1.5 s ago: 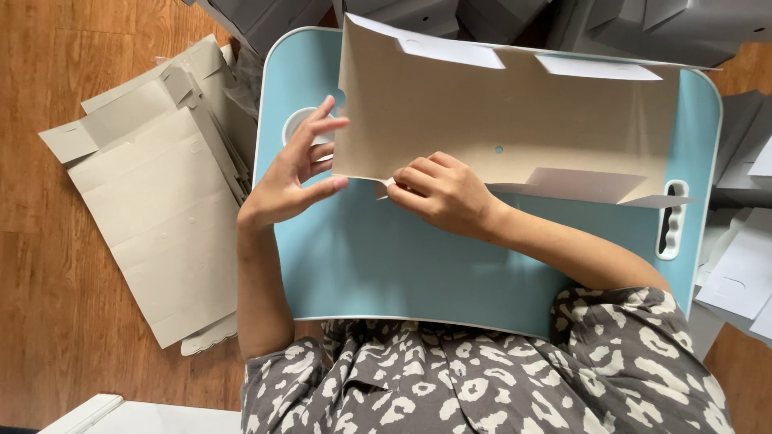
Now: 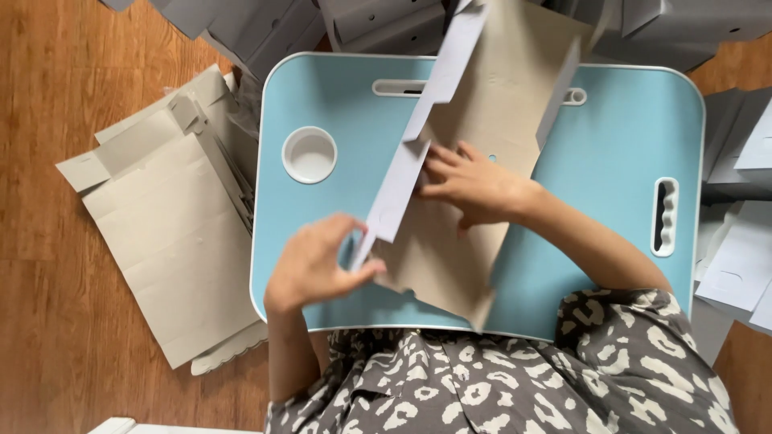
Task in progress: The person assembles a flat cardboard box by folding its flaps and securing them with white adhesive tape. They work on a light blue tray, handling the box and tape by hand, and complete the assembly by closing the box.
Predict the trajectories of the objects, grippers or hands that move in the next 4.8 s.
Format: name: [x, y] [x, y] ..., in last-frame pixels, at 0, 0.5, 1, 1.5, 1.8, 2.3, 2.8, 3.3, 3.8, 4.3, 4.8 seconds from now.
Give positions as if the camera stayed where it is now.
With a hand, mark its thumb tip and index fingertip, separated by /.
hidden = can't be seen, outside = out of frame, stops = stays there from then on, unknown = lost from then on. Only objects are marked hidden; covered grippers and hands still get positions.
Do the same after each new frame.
brown and white cardboard box blank: [473, 151] [452, 143] [460, 138] [445, 141] [447, 143] [471, 149] [458, 155] [443, 138] [445, 120] [446, 114] [453, 124]
left hand: [376, 270]/[364, 234] [444, 269]/[457, 249] [392, 269]/[388, 209] [376, 259]/[299, 202] [369, 275]/[363, 233] [342, 219]/[439, 216] [342, 214]/[423, 199] [401, 265]/[359, 196] [387, 279]/[412, 210] [393, 253]/[400, 228] [381, 245]/[401, 227]
right hand: [468, 236]/[414, 197] [495, 291]/[454, 221] [544, 279]/[510, 196] [504, 289]/[479, 222] [487, 280]/[467, 210] [474, 285]/[454, 189] [473, 261]/[457, 191] [463, 263]/[465, 216] [474, 265]/[473, 215] [496, 249]/[493, 230] [519, 243]/[508, 241]

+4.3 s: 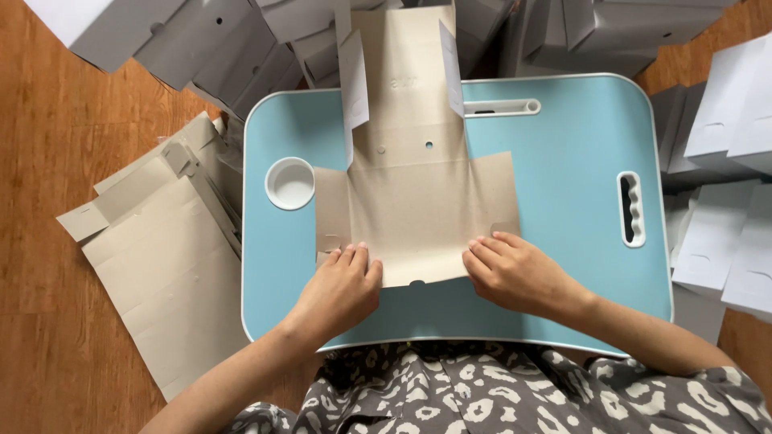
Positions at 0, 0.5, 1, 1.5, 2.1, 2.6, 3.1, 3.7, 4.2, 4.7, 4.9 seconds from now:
brown and white cardboard box blank: [407, 151] [412, 160] [403, 166] [404, 168] [491, 185] [502, 188] [510, 193] [534, 198] [537, 199] [541, 192] [541, 186]
left hand: [371, 286]/[375, 261] [355, 280]/[372, 261] [357, 261]/[359, 261] [359, 273]/[342, 262] [425, 288]/[417, 281] [447, 283]/[451, 291] [454, 282]/[479, 267] [461, 266]/[500, 243] [467, 284]/[514, 241] [467, 282]/[519, 233] [465, 285]/[517, 230]
right hand: [469, 274]/[464, 255] [488, 265]/[478, 264] [487, 243]/[470, 238] [484, 249]/[469, 244] [535, 317]/[526, 310] [509, 304]/[497, 310] [505, 304]/[503, 279] [502, 288]/[498, 268] [480, 286]/[504, 271] [481, 284]/[508, 253] [477, 285]/[512, 247]

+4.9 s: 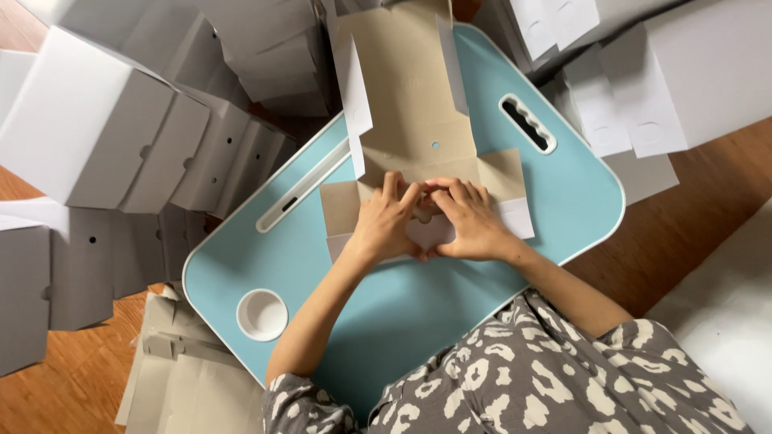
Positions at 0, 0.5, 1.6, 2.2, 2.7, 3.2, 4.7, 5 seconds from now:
brown and white cardboard box blank: [414, 142] [413, 148] [407, 158] [408, 156] [408, 145] [393, 136] [344, 171] [332, 181]
left hand: [422, 265]/[423, 191] [423, 271]/[425, 195] [397, 279]/[416, 195] [366, 282]/[384, 197] [343, 260]/[340, 192] [335, 195]/[293, 162] [334, 248]/[290, 193] [305, 237]/[221, 210]
right hand: [431, 256]/[433, 206] [429, 269]/[425, 206] [444, 275]/[424, 207] [486, 262]/[467, 191] [500, 247]/[479, 202] [485, 234]/[488, 243] [405, 226]/[371, 152] [397, 232]/[357, 154]

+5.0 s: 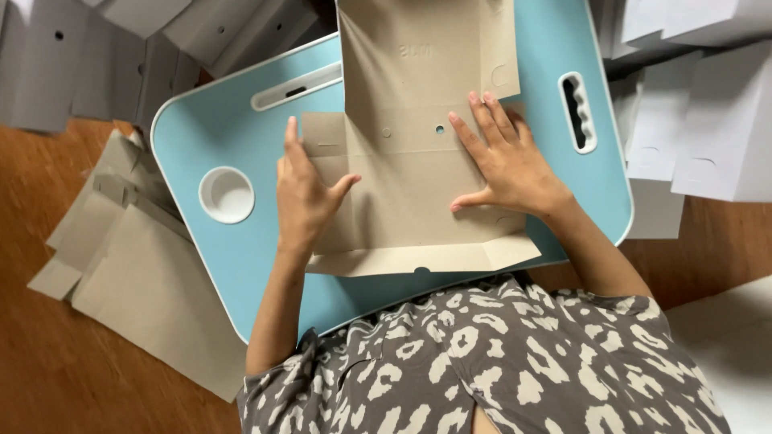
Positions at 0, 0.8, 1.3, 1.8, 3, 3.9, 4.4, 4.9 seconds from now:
brown and white cardboard box blank: [414, 135] [379, 175] [384, 116] [370, 118] [372, 121] [370, 117] [373, 124] [382, 123]
left hand: [359, 179]/[288, 116] [233, 182]/[328, 181] [189, 280]/[193, 228] [373, 216]/[366, 190] [408, 212]/[380, 135] [399, 210]/[367, 124] [364, 226]/[367, 137] [354, 227]/[371, 140]
right hand: [454, 214]/[451, 117] [412, 228]/[394, 144] [468, 109]/[436, 89] [420, 170]/[390, 158] [412, 205]/[403, 153] [413, 200]/[385, 136] [433, 190]/[401, 122] [480, 162]/[441, 106]

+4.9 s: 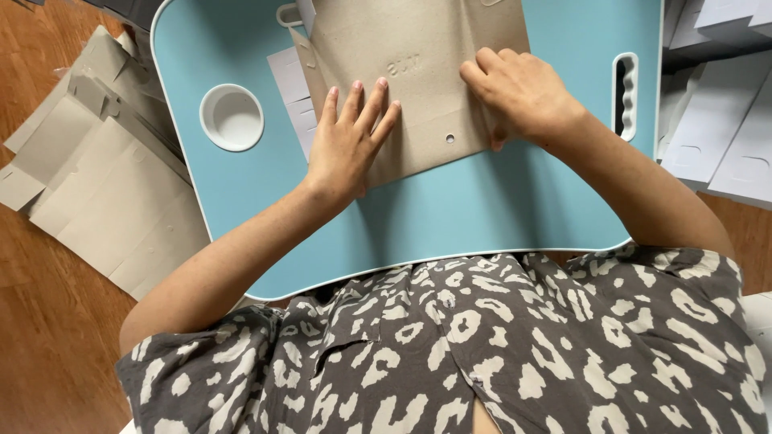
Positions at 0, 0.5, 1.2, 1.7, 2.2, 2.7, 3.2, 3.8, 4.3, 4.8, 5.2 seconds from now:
brown and white cardboard box blank: [413, 87] [409, 77] [386, 94] [329, 144] [430, 55] [352, 71] [334, 101] [348, 102] [342, 91] [348, 89] [359, 80]
left hand: [361, 193]/[399, 103] [351, 151]/[255, 81] [276, 133]/[283, 95] [257, 184]/[280, 186] [327, 284]/[342, 280] [422, 249]/[418, 189] [380, 248]/[366, 177] [337, 205]/[339, 180] [317, 200]/[314, 189] [296, 173]/[298, 163] [306, 157]/[314, 123]
right hand: [504, 150]/[478, 81] [461, 143]/[473, 80] [495, 114]/[510, 47] [442, 80]/[427, 74] [517, 113]/[506, 84] [429, 216]/[420, 220] [371, 256]/[357, 238] [431, 187]/[411, 134] [425, 155]/[433, 150] [444, 122]/[435, 116] [437, 124]/[411, 107]

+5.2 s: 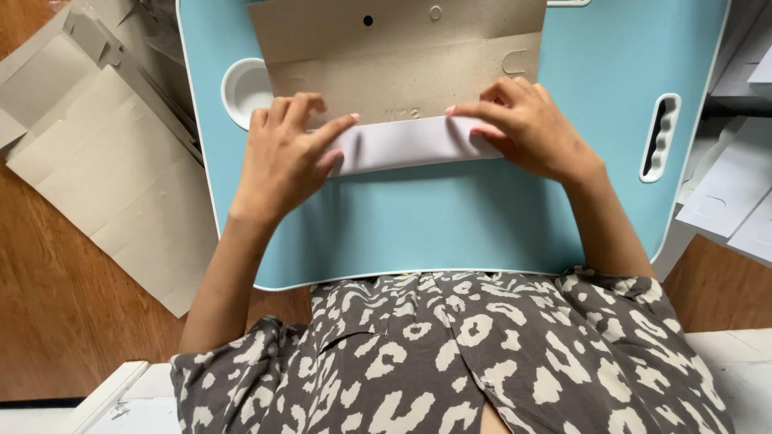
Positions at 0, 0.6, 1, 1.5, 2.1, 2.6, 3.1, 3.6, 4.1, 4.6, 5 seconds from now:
brown and white cardboard box blank: [404, 75] [416, 83] [412, 82] [410, 79] [408, 71] [414, 71] [411, 56] [413, 44] [400, 66] [400, 82] [432, 124]
left hand: [336, 148]/[351, 115] [416, 174]/[404, 107] [421, 173]/[401, 91] [414, 173]/[407, 71] [396, 167]/[415, 82] [365, 168]/[395, 85] [337, 171]/[259, 51] [235, 58]/[303, 30] [245, 64]/[351, 46] [205, 55]/[302, 23] [312, 94]/[311, 59]
right hand: [476, 131]/[453, 110] [422, 187]/[446, 149] [414, 173]/[413, 121] [405, 177]/[411, 84] [433, 163]/[441, 87] [495, 149]/[517, 70] [510, 154]/[524, 58] [446, 97]/outside [432, 157]/[407, 15] [489, 190]/[485, 187] [531, 258]/[515, 264]

